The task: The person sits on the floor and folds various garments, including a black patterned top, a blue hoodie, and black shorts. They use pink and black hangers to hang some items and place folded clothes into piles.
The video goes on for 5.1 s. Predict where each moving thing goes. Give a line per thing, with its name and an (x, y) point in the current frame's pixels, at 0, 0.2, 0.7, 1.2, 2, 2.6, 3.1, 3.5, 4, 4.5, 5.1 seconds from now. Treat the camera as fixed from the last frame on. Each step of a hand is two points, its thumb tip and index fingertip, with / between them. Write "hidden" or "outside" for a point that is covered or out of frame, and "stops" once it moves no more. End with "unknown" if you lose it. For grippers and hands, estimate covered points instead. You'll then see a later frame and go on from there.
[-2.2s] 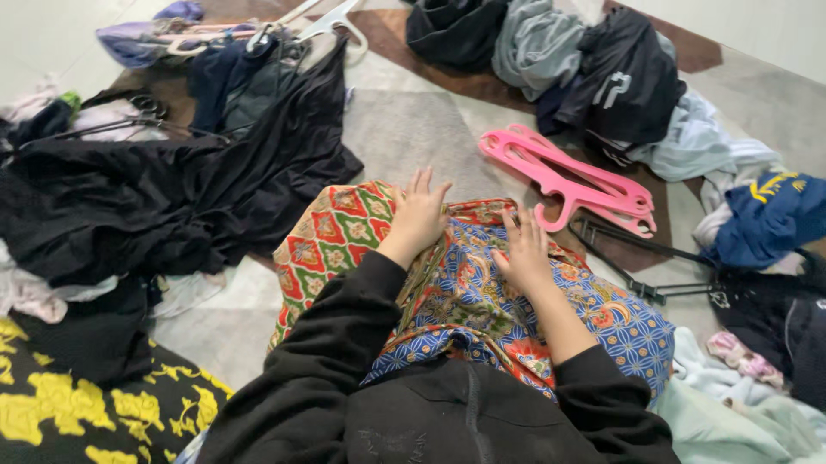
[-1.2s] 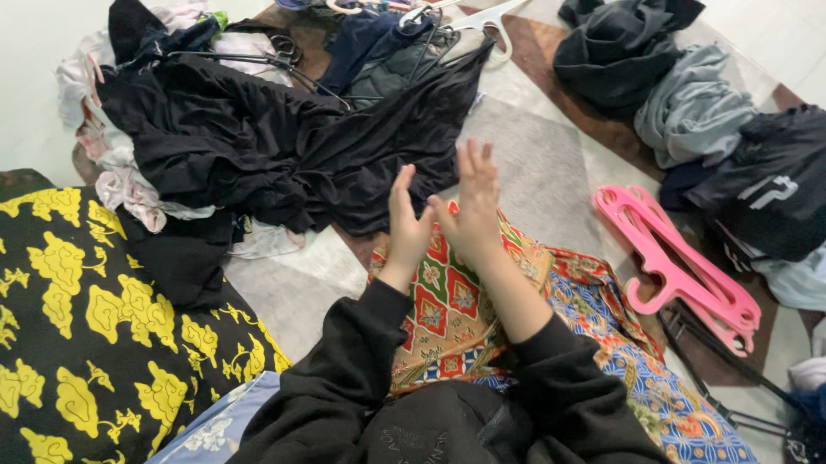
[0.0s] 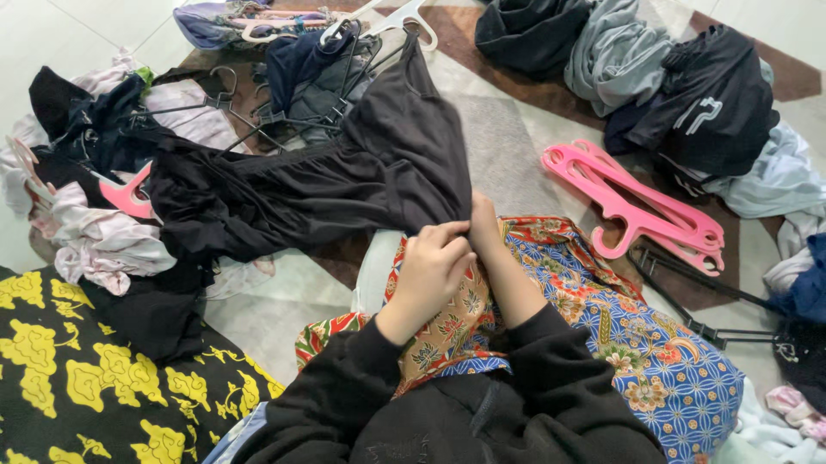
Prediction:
black garment: (407, 155) (407, 167) (394, 148) (386, 258) (374, 249) (420, 299) (404, 302) (399, 304) (408, 309) stops
white plastic hanger: (394, 18) (394, 18) (394, 18) (394, 18) (383, 97) (446, 143) (400, 182) (354, 194) (369, 161) (399, 223) (379, 104)
black plastic hanger: hidden hidden hidden hidden (339, 70) (420, 199) (381, 204) (368, 205) (376, 183) (393, 197) (411, 211)
left hand: (472, 257)/(467, 250) (477, 299)/(473, 296) (366, 218)/(370, 201) (409, 193)/(398, 170) (332, 201)/(341, 165) (413, 224)/(413, 202) (330, 200)/(324, 196) (242, 175)/(256, 186) (297, 140)/(285, 143) (383, 237)/(370, 223) (342, 147)/(363, 140)
right hand: (446, 199)/(444, 186) (478, 180)/(456, 184) (436, 225)/(431, 211) (386, 379)/(385, 361) (441, 146)/(459, 92) (479, 206)/(460, 196) (453, 206)/(437, 197) (457, 204)/(438, 196) (480, 175)/(468, 167) (454, 214)/(447, 200) (493, 159)/(499, 115)

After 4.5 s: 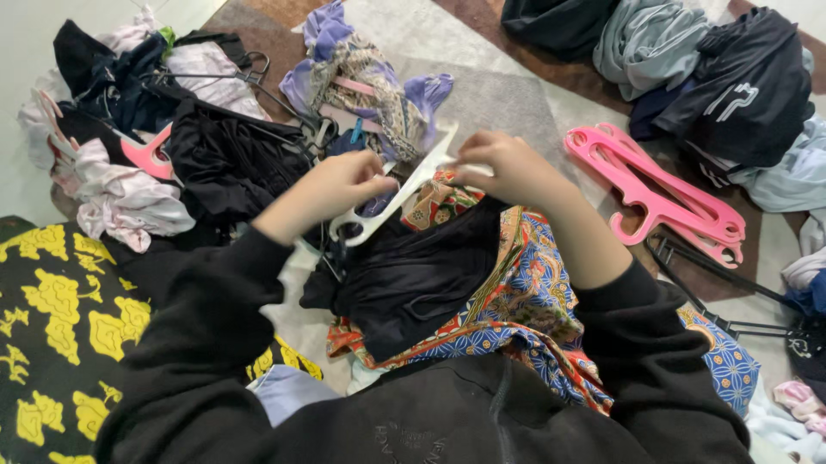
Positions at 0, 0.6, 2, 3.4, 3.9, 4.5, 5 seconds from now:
black garment: (413, 277) (413, 277) (413, 277) (431, 252) (410, 269) (395, 270) (391, 274)
white plastic hanger: (407, 187) (394, 56) (633, 182) (644, 187) (652, 186) stops
black plastic hanger: (401, 169) (418, 186) (418, 186) (432, 169) (404, 179) (403, 188) (393, 193)
navy blue garment: (355, 155) (355, 155) (355, 155) (355, 155) (355, 155) (293, 143) (324, 165)
left hand: (391, 200)/(378, 187) (354, 101)/(375, 95) (565, 198)/(600, 178) (446, 184)/(441, 158) (402, 190)/(400, 164) (221, 121)/(224, 121) (369, 130)/(375, 126)
right hand: (461, 179)/(455, 166) (503, 129)/(511, 86) (624, 237)/(619, 228) (568, 159)/(583, 135) (442, 186)/(447, 182) (456, 185)/(442, 176) (452, 197)/(435, 185)

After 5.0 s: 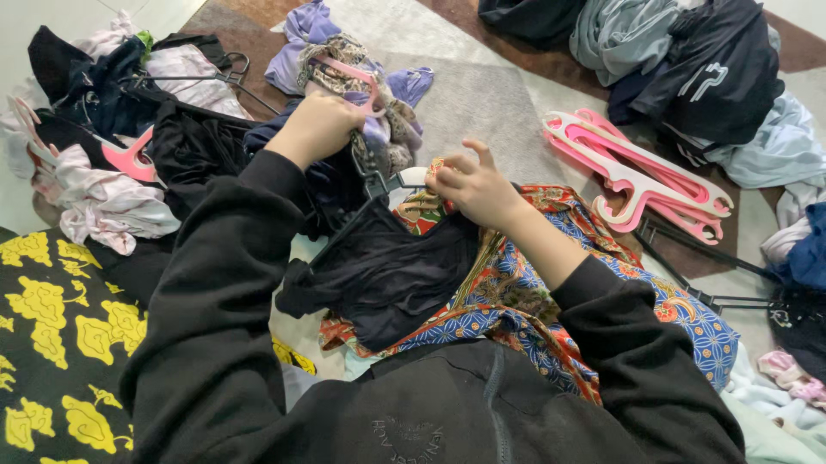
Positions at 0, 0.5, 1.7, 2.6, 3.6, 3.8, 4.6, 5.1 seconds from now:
black garment: (387, 273) (403, 272) (553, 252) (558, 256) (557, 272) (568, 265) (570, 256) (570, 256)
black plastic hanger: (385, 191) (429, 212) (672, 221) (695, 239) (728, 237) (776, 238) (811, 246) (631, 204)
purple patterned garment on a pink hanger: (351, 84) (352, 92) (386, 101) stops
left hand: (357, 127)/(363, 123) (281, 34)/(285, 26) (585, 195)/(596, 189) (594, 211)/(586, 208) (573, 242)/(583, 218) (590, 230)/(605, 197) (609, 187)/(613, 183) (540, 147)/(535, 139)
right hand: (445, 192)/(427, 180) (497, 180)/(494, 177) (665, 215)/(743, 194) (635, 215)/(648, 195) (724, 223)/(731, 199) (794, 223)/(811, 223) outside (702, 252)/(712, 250)

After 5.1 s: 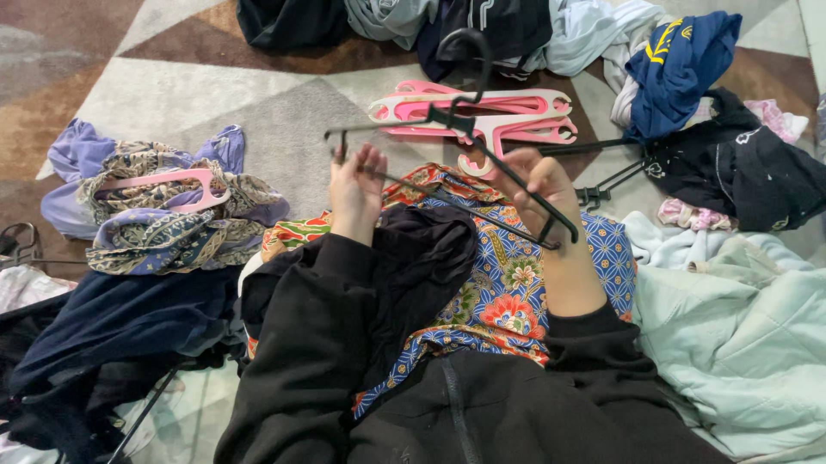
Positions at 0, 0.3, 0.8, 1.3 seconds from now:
black plastic hanger: (458, 161) (399, 171) (396, 148) (516, 248)
left hand: (350, 151)/(343, 143) (306, 147)/(305, 139) (408, 164)/(414, 143) (475, 268)/(464, 253)
right hand: (522, 192)/(531, 183) (531, 158)/(508, 148) (551, 154)/(532, 124) (584, 144)/(524, 137)

